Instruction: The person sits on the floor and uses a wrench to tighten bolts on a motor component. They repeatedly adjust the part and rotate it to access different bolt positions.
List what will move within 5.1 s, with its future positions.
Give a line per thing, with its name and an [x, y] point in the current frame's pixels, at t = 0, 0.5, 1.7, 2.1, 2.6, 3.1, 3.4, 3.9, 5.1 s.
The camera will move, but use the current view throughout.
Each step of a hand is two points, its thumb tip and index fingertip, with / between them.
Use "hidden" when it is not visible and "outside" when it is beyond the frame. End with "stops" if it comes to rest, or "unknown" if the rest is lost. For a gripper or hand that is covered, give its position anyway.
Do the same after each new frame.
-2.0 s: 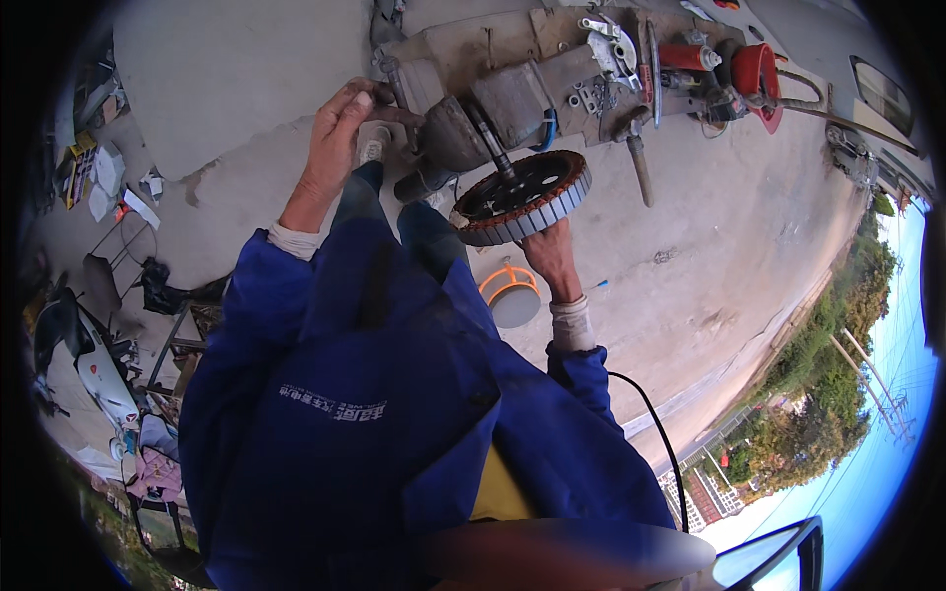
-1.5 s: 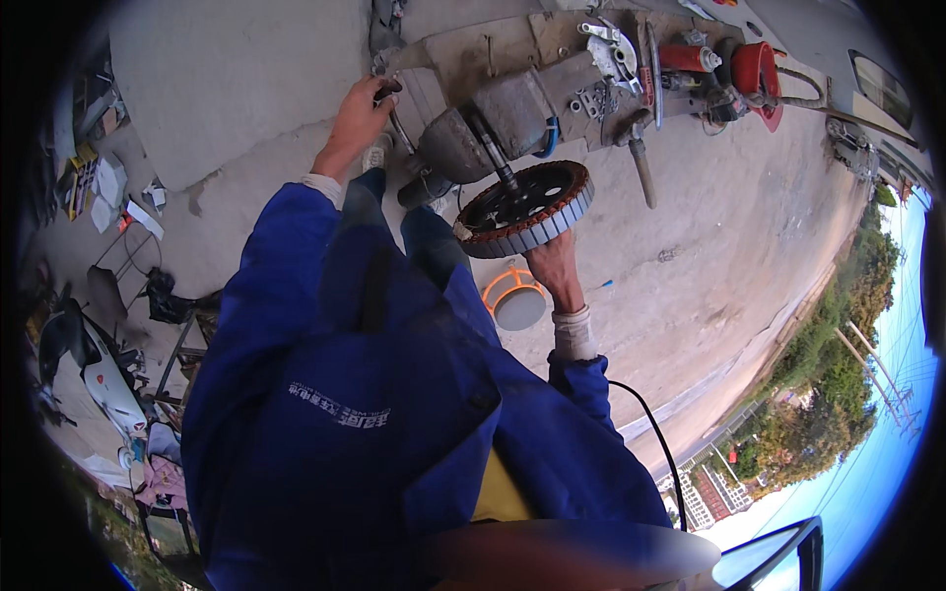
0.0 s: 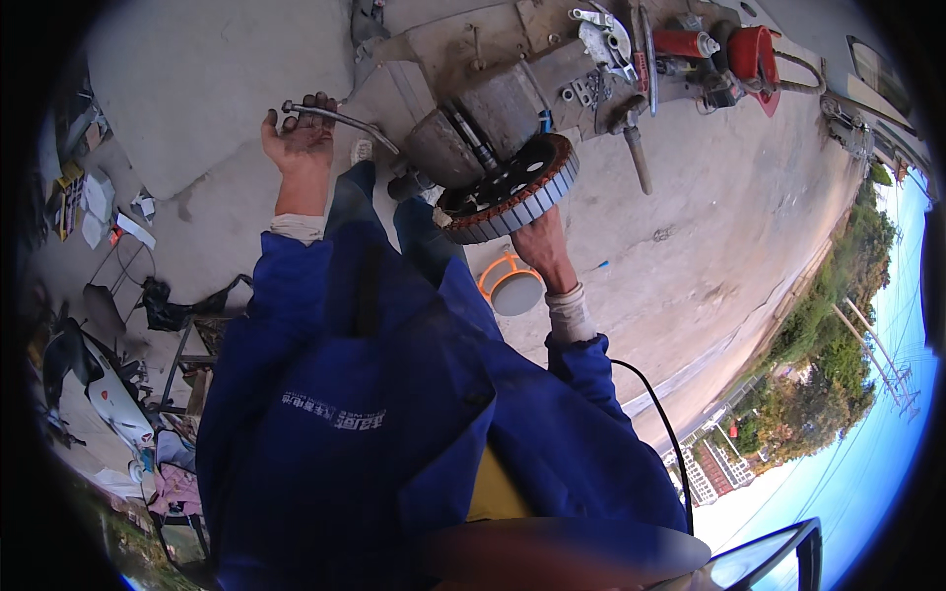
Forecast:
motor stator with copper windings and axle: [508, 189] [511, 183] [511, 189] [510, 187] [507, 182] [502, 174] [494, 169] [490, 168] [479, 171]
metal vise handle bar: [343, 120] [411, 209] [355, 117] [369, 148] [365, 152] [378, 163] [407, 178] [412, 185] [408, 170]
left hand: [275, 110]/[297, 102] [434, 304]/[446, 283] [295, 95]/[331, 95] [308, 144]/[332, 170] [324, 140]/[328, 175] [358, 155]/[349, 192] [410, 182]/[392, 209] [438, 233]/[399, 225] [419, 247]/[392, 241]
right hand: [508, 206]/[503, 197] [502, 212]/[505, 187] [511, 204]/[506, 195] [509, 201]/[504, 190] [506, 198]/[499, 188] [496, 193]/[493, 178] [495, 193]/[491, 179] [486, 193]/[487, 174] [487, 193]/[492, 186]

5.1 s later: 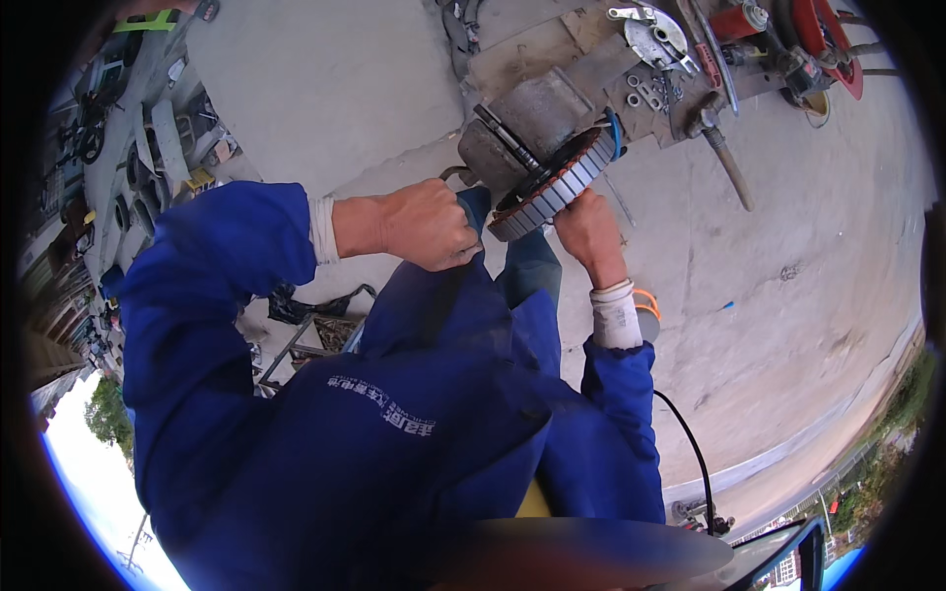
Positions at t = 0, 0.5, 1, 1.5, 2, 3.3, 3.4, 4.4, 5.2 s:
motor stator with copper windings and axle: [551, 183] [564, 180] [573, 181] [572, 181] [569, 181] [561, 220] [562, 218] [557, 202] [546, 186]
metal vise handle bar: [457, 176] [443, 168] [470, 150] [478, 166] [479, 167] [473, 161] [474, 160] [456, 142] [437, 125]
left hand: [470, 246]/[443, 238] [426, 141]/[438, 154] [463, 156]/[488, 174] [463, 152]/[493, 161] [468, 150]/[485, 153] [469, 134]/[466, 135] [469, 134]/[467, 135] [445, 112]/[446, 115] [425, 98]/[421, 99]
right hand: [560, 204]/[567, 198] [564, 197]/[570, 188] [564, 199]/[567, 186] [566, 202]/[566, 188] [557, 199]/[558, 183] [565, 230]/[577, 237] [564, 229]/[576, 237] [565, 209]/[573, 215] [568, 198]/[570, 209]

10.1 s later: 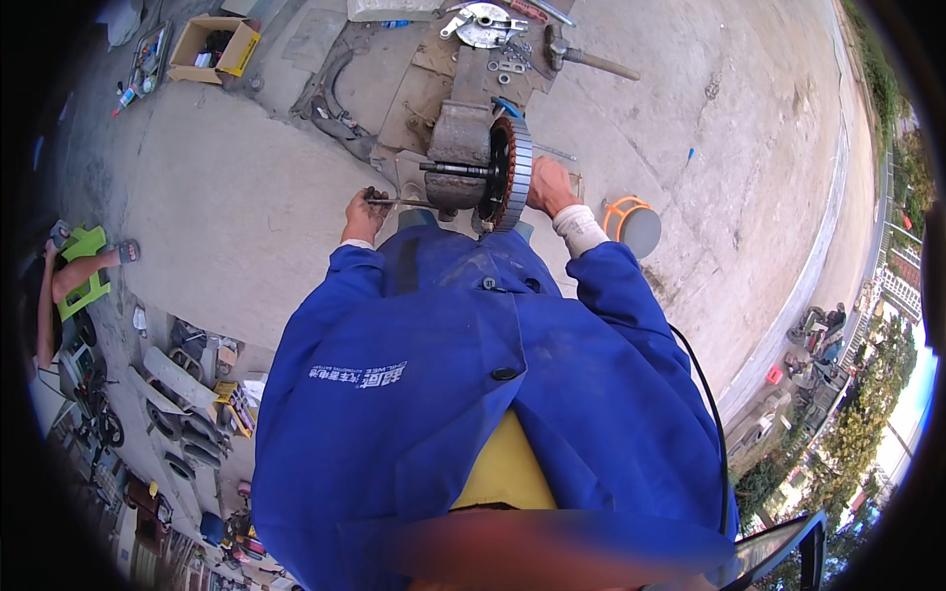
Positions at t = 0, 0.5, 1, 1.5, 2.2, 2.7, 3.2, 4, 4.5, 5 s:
motor stator with copper windings and axle: [508, 173] [511, 173] [511, 173] [508, 173] [495, 178] [498, 184] [504, 180] [510, 176] [497, 171] [491, 165]
metal vise handle bar: [401, 201] [402, 203] [401, 202] [400, 202] [389, 207] [384, 212] [393, 208] [397, 140] [413, 136] [410, 135]
left hand: [363, 189]/[370, 190] [363, 190]/[371, 192] [363, 191]/[370, 192] [363, 192]/[369, 193] [358, 199]/[366, 199] [354, 206]/[362, 210] [352, 199]/[360, 202] [394, 136]/[395, 136] [423, 122]/[418, 127] [416, 120]/[414, 128]

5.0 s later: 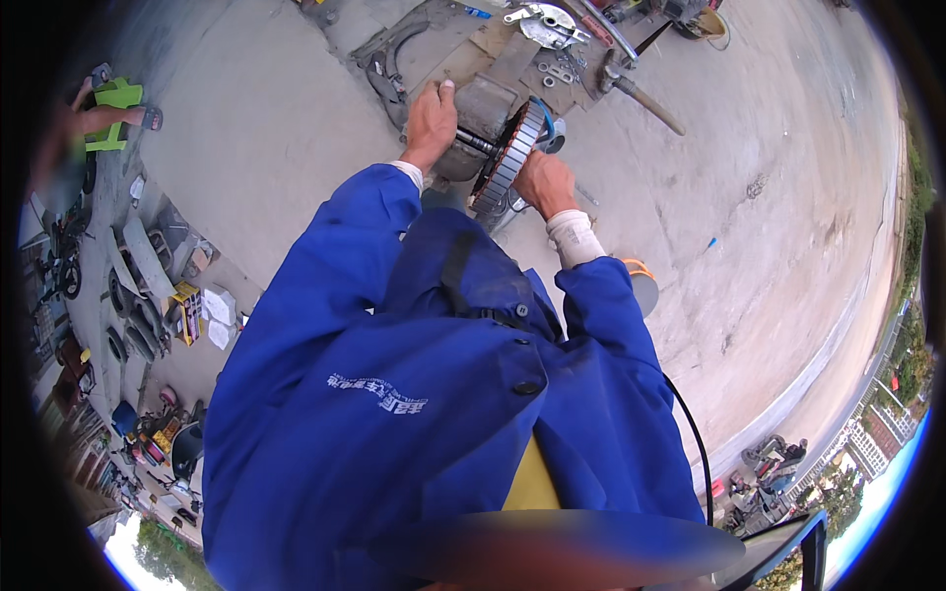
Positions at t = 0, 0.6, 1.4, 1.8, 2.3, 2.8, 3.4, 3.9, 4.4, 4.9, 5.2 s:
motor stator with copper windings and axle: [506, 157] [517, 160] [529, 160] hidden hidden hidden hidden hidden hidden hidden [531, 160]
right hand: [516, 169]/[531, 173] [527, 168]/[539, 171] [536, 172]/[547, 171] unknown

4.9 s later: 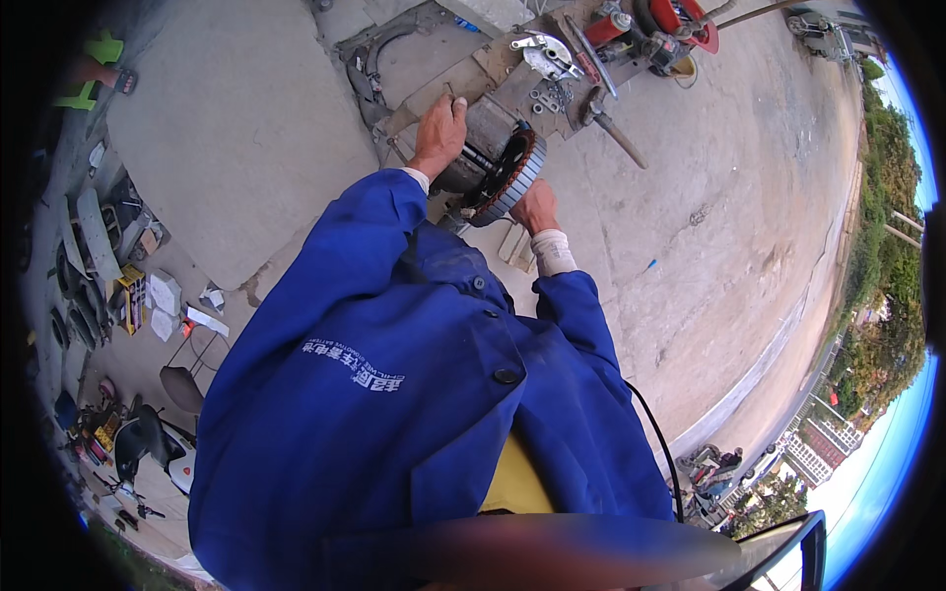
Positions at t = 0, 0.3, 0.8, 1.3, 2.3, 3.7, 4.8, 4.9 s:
motor stator with copper windings and axle: hidden [506, 177] [505, 177] [504, 178] [496, 181] [479, 169] stops
metal vise handle bar: [451, 98] [450, 96] [451, 98] [450, 97] [446, 97] [427, 91] stops
left hand: [461, 98]/[455, 103] [461, 99]/[455, 103] [462, 99]/[456, 102] [462, 99]/[456, 103] [457, 97]/[452, 100] [446, 92]/[438, 91] stops

